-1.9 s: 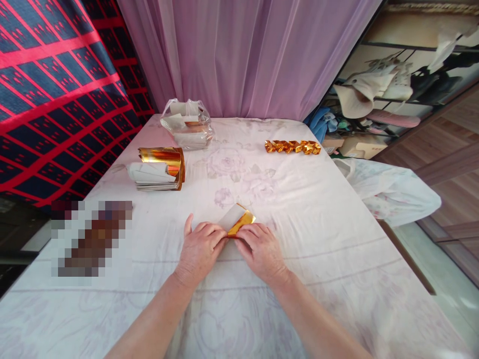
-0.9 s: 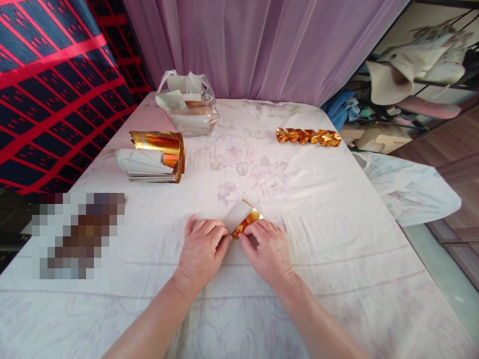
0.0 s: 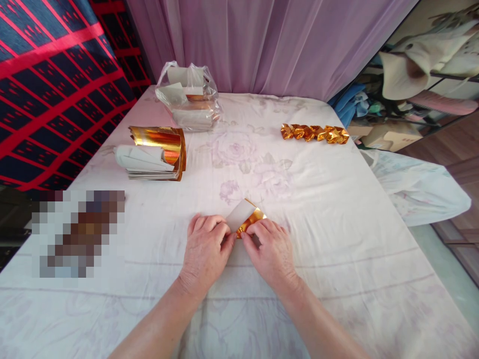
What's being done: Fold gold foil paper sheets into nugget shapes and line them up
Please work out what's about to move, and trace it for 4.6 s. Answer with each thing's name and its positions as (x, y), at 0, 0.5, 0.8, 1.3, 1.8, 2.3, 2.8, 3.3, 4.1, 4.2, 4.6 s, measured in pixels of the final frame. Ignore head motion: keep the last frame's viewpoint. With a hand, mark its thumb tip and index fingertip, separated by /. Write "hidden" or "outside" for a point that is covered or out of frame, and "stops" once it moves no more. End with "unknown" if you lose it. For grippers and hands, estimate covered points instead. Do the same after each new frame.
left hand: (232, 233)/(229, 239) (231, 233)/(228, 240) (231, 234)/(229, 238) (230, 234)/(229, 236) (230, 234)/(229, 235) (226, 232)/(229, 233) (229, 232)/(230, 228) (223, 231)/(229, 227) (239, 246)/(243, 237) (240, 245)/(243, 237) (236, 237)/(238, 234)
right hand: (246, 231)/(249, 239) (245, 231)/(249, 238) (245, 231)/(248, 237) (250, 231)/(247, 235) (242, 233)/(246, 234) (250, 234)/(248, 234) (249, 233)/(247, 233) (256, 233)/(246, 232) (261, 227)/(251, 221) (263, 226)/(254, 215) (268, 232)/(253, 218)

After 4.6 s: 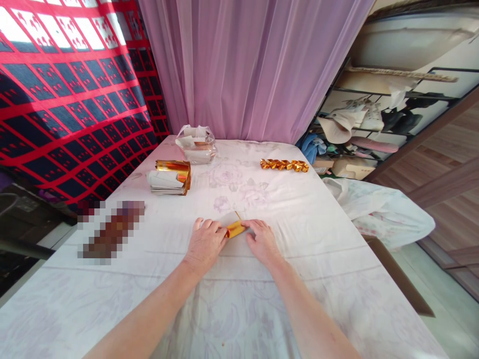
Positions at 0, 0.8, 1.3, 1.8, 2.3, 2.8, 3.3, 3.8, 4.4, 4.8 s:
left hand: (225, 235)/(227, 234) (222, 238)/(224, 233) (220, 245)/(228, 240) (222, 249)/(229, 240) stops
right hand: (251, 235)/(239, 224) (236, 238)/(229, 238) (236, 241)/(231, 243) (238, 234)/(237, 239) (237, 233)/(237, 238) (235, 232)/(237, 236) (236, 233)/(238, 237) (236, 233)/(237, 236) (236, 236)/(236, 234) (242, 236)/(234, 237)

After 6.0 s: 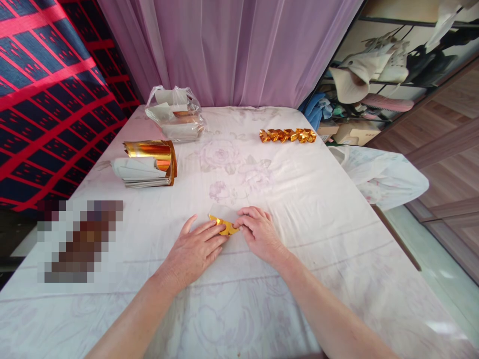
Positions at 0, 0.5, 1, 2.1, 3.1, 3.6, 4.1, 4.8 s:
left hand: (222, 245)/(228, 238) (220, 245)/(226, 239) (208, 232)/(216, 221) (216, 239)/(217, 230) (217, 236)/(221, 235) (214, 231)/(212, 236) (211, 229)/(212, 231) (210, 229)/(212, 228)
right hand: (244, 226)/(233, 228) (236, 233)/(234, 229) (236, 234)/(233, 227) (236, 237)/(232, 228) (236, 231)/(232, 232) (239, 226)/(240, 229) stops

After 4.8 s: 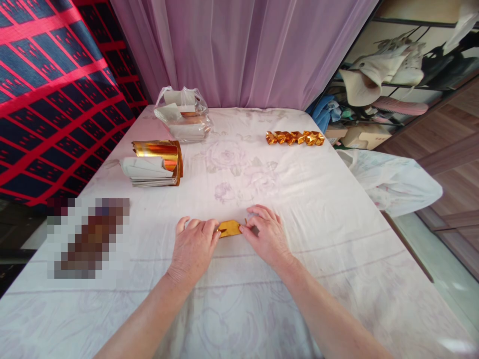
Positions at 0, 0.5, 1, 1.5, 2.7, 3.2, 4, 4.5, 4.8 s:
left hand: (215, 230)/(217, 229) (215, 232)/(218, 230) (217, 233)/(220, 234) (219, 233)/(221, 235) (216, 234)/(220, 235) (207, 236)/(214, 229) (220, 234)/(218, 229) (226, 232)/(226, 227) (225, 232)/(232, 234)
right hand: (243, 226)/(247, 231) (243, 226)/(246, 231) (244, 226)/(236, 229) (230, 232)/(235, 229) (250, 228)/(238, 228) (249, 229)/(240, 226) (248, 228)/(241, 214) (250, 231)/(241, 217) (263, 232)/(244, 214)

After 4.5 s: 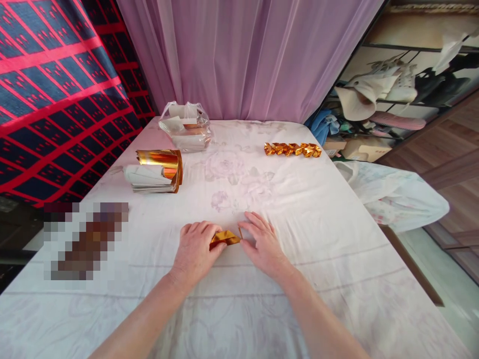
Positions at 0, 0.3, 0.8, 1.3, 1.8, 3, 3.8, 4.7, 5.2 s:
left hand: (220, 241)/(221, 235) (219, 241)/(226, 243) (213, 245)/(229, 248) (229, 267)/(230, 249) (227, 277)/(229, 254) (228, 277)/(227, 258) stops
right hand: (244, 240)/(237, 227) (258, 242)/(239, 223) (250, 241)/(234, 237) (244, 248)/(236, 249) (242, 253)/(233, 254) (233, 245)/(232, 249) (233, 245)/(231, 249) (231, 244)/(229, 248) (229, 247)/(229, 247)

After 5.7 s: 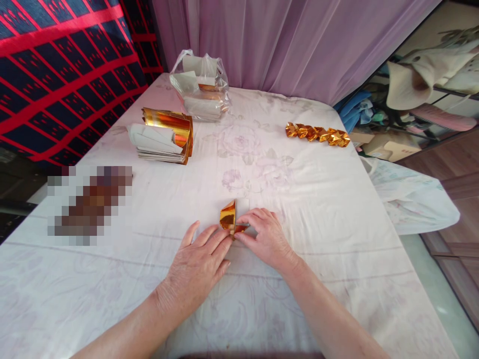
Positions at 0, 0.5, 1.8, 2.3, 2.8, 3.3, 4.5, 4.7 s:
left hand: (232, 255)/(234, 238) (231, 256)/(236, 243) (234, 256)/(237, 237) (234, 253)/(237, 237) (233, 249)/(237, 239) (227, 243)/(232, 234) (233, 242)/(232, 230) (235, 243)/(232, 232)
right hand: (235, 231)/(236, 225) (241, 225)/(237, 227) (247, 224)/(242, 224) (245, 225)/(242, 224) (257, 220)/(246, 215) (266, 219)/(251, 205) (253, 234)/(241, 234) (253, 231)/(245, 233)

